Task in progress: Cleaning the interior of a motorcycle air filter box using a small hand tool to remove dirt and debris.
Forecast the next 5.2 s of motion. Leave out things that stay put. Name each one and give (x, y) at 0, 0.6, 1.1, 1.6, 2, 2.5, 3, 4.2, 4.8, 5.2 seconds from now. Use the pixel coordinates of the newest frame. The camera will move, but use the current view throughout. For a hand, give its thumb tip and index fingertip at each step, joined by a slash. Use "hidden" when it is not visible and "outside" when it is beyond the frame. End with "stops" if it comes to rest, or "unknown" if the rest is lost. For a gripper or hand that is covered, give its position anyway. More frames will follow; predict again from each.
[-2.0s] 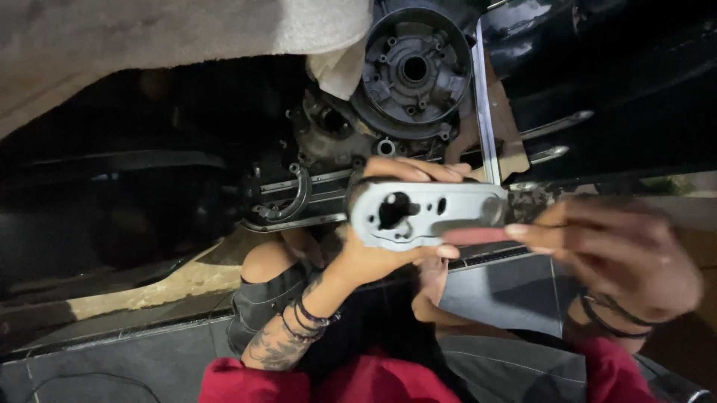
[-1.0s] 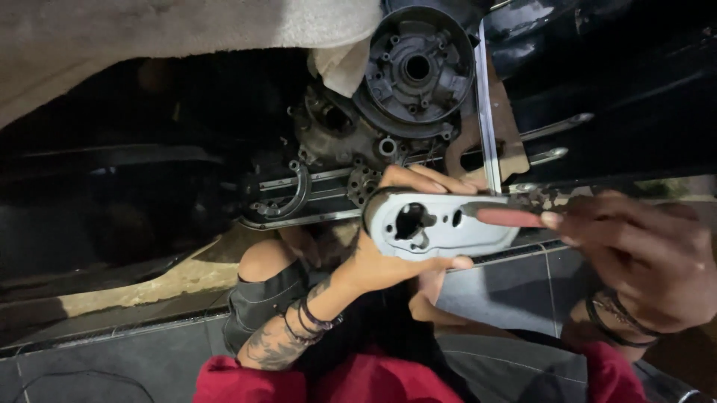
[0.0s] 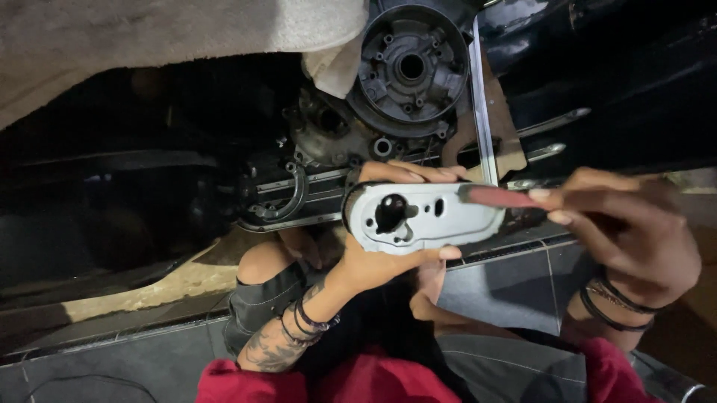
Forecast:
oval metal air filter: (425, 215) (438, 223) (436, 227) (429, 219) (430, 223) (431, 228) (425, 234) (435, 240) (453, 233) (445, 258)
red-handled wire brush: (524, 200) (491, 237) (504, 226) (526, 223) (521, 224) (515, 237) (519, 255) (523, 259) (492, 248) (499, 237)
left hand: (453, 258)/(414, 183) (466, 260)/(428, 189) (462, 266)/(427, 195) (454, 262)/(420, 186) (455, 265)/(422, 191) (456, 272)/(424, 195) (450, 276)/(415, 201) (454, 286)/(429, 212) (471, 282)/(462, 202) (449, 297)/(468, 200)
right hand: (557, 218)/(546, 199) (519, 248)/(506, 235) (538, 246)/(519, 221) (558, 238)/(539, 223) (563, 241)/(537, 219) (557, 251)/(532, 229) (551, 267)/(555, 257) (566, 271)/(555, 257) (530, 259)/(503, 236) (527, 252)/(510, 223)

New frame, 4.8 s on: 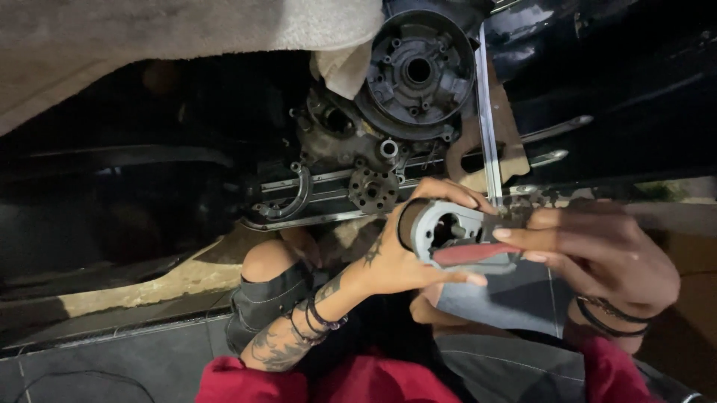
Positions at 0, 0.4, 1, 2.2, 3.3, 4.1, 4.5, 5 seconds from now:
oval metal air filter: (457, 235) (448, 260) (423, 261) (426, 259) (425, 260) (426, 260) stops
red-handled wire brush: (495, 250) (502, 239) (495, 232) (501, 243) (496, 239) (497, 235) (504, 238) (497, 245)
left hand: (475, 284)/(466, 204) (452, 299)/(472, 201) (417, 254)/(472, 201) (422, 234)/(472, 194) (421, 225)/(470, 199) (421, 219)/(455, 215) (420, 221)/(459, 213) (423, 226)/(465, 215)
right hand: (533, 261)/(506, 238) (530, 254)/(513, 225) (526, 205)/(517, 217) (530, 239)/(521, 234) (525, 250)/(518, 235) (518, 241)/(527, 234) (520, 234)/(530, 230) (516, 250)/(506, 234)

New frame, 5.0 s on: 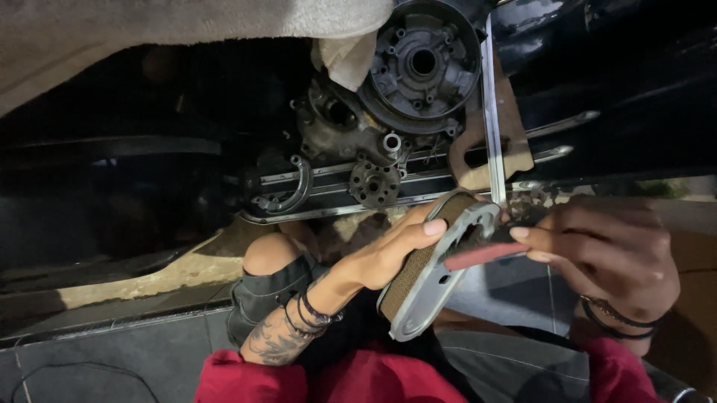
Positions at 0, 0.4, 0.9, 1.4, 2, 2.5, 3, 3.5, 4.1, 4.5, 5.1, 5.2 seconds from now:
oval metal air filter: (436, 266) (434, 264) (434, 264) (431, 255) (432, 262) (435, 264) (439, 268) (432, 259) (441, 233) (443, 247) (431, 213) (429, 214)
red-handled wire brush: (509, 249) (512, 238) (504, 242) (516, 232) (505, 246) (509, 247) (507, 265) (516, 243) (493, 238) (562, 194) (476, 213) (474, 213)
left hand: (436, 225)/(477, 216) (433, 221)/(474, 200) (430, 222)/(469, 211) (428, 212)/(468, 198) (432, 222)/(477, 196) (434, 228)/(484, 199) (441, 235)/(493, 211) (430, 227)/(483, 201) (443, 248)/(452, 159) (435, 217)/(480, 161) (429, 217)/(431, 132) (431, 220)/(427, 134)
right hand: (527, 254)/(519, 237) (536, 248)/(537, 237) (534, 256)/(523, 233) (541, 236)/(541, 225) (532, 247)/(522, 233) (534, 262)/(524, 234) (541, 274)/(528, 256) (549, 259)/(542, 247) (517, 254)/(505, 232) (574, 177)/(594, 191) (483, 228)/(475, 210) (479, 229)/(473, 215)

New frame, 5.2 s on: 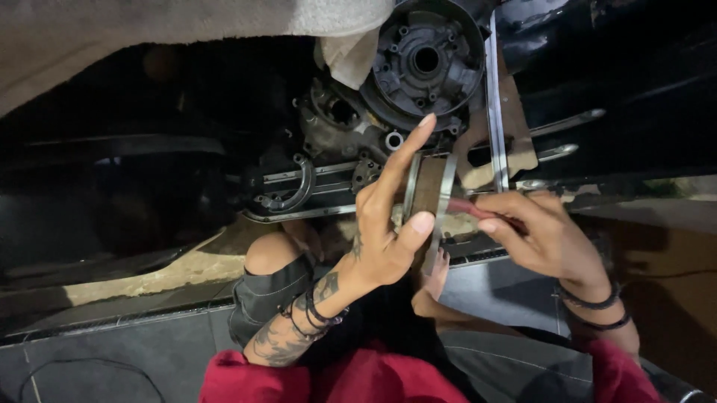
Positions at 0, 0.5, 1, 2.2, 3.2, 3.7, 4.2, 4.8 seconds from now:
oval metal air filter: (429, 209) (421, 200) (385, 203) (450, 202) (448, 213) (454, 230) (385, 176) (428, 165)
red-handled wire brush: (475, 209) (500, 197) (442, 216) (497, 178) (554, 186) (529, 178) (445, 241) (506, 183)
left hand: (431, 216)/(426, 130) (394, 223)/(378, 127) (349, 233)/(330, 133) (443, 206)/(442, 134) (436, 188)/(455, 131) (448, 205)/(477, 145) (341, 133)/(405, 111) (425, 159)/(457, 147)
right hand: (480, 225)/(474, 211) (518, 205)/(531, 173) (454, 228)/(448, 210) (502, 178)/(513, 184) (561, 184)/(571, 175) (523, 185)/(537, 172) (468, 235)/(453, 231) (516, 195)/(534, 159)

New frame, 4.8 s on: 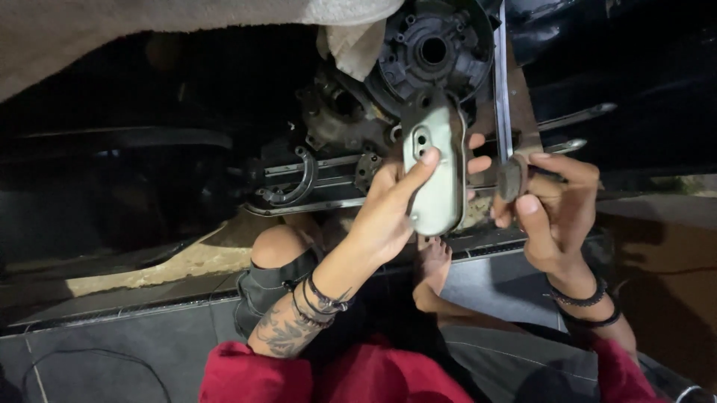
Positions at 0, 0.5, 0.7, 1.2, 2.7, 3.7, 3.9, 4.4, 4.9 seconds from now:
oval metal air filter: (435, 163) (459, 178) (434, 171) (434, 177) (386, 212) (402, 204) (434, 203) (453, 213) (445, 199)
red-handled wire brush: (513, 182) (494, 192) (447, 226) (436, 255) (442, 241) (460, 220) (458, 225) (480, 213) (475, 208)
left hand: (433, 158)/(465, 146) (448, 171)/(450, 106) (419, 156)/(441, 128) (417, 165)/(441, 144) (335, 252)/(388, 181) (347, 207)/(414, 163) (403, 177)/(457, 168) (438, 174)/(459, 205) (456, 204)/(450, 155)
right hand: (523, 195)/(543, 158) (491, 199)/(511, 186) (458, 226)/(457, 216) (450, 249)/(445, 241) (442, 242)/(443, 230) (466, 227)/(468, 212) (469, 229)/(468, 217) (487, 221)/(500, 205) (469, 219)/(484, 210)

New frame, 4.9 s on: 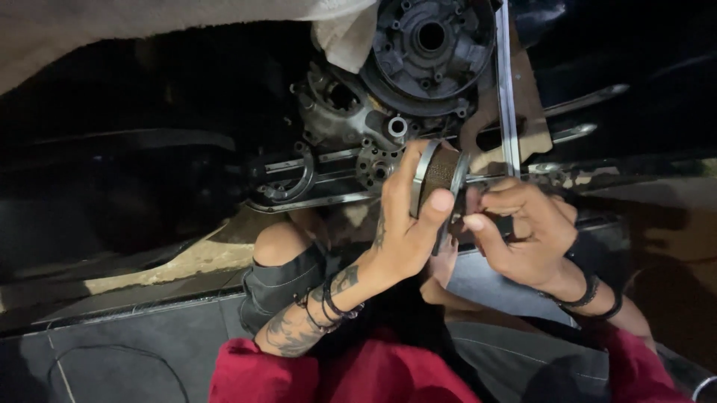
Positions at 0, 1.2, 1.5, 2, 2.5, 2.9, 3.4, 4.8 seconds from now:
oval metal air filter: (443, 193) (432, 194) (428, 199) (448, 224) (446, 211) (480, 201) (467, 198) (515, 203)
red-handled wire brush: (476, 199) (482, 178) (462, 197) (513, 211) (615, 169) (648, 198) (620, 201) (573, 202)
left hand: (453, 198)/(447, 145) (434, 178)/(454, 160) (416, 170)/(452, 162) (450, 194)/(466, 208) (435, 177)/(450, 175) (483, 165)/(491, 158) (465, 167)/(469, 164) (533, 183)/(544, 155)
right hand: (470, 211)/(486, 202) (478, 188)/(488, 169) (468, 200)/(477, 189) (476, 216)/(471, 216) (549, 187)/(555, 168) (580, 206)/(603, 197) (601, 200)/(619, 188) (563, 203)/(588, 195)

